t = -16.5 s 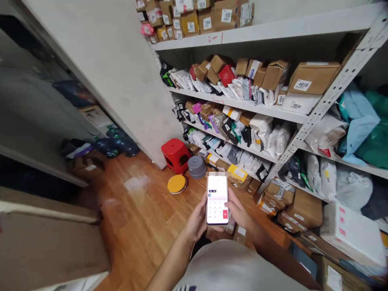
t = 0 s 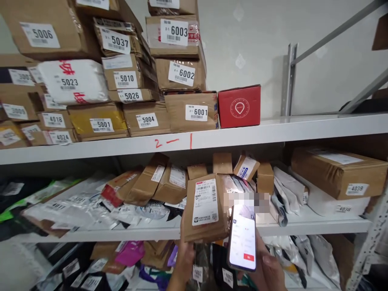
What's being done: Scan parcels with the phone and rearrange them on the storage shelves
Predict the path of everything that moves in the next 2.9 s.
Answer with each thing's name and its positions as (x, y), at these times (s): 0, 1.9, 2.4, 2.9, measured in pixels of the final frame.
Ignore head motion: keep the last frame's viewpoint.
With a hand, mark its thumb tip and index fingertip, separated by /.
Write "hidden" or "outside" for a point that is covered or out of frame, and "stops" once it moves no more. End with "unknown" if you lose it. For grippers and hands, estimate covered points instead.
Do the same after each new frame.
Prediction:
smartphone: (243, 234) (202, 252) (227, 240) (278, 249)
brown cardboard parcel with shipping label: (205, 208) hidden hidden (188, 36)
right hand: (262, 254)/(240, 221) (216, 245)/(206, 215) (230, 290)/(229, 213) (312, 290)/(276, 223)

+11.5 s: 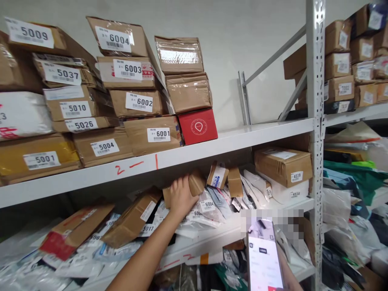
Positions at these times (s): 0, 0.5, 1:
smartphone: hidden (265, 247) (273, 277)
small brown cardboard box: (194, 184) (195, 197) (196, 220)

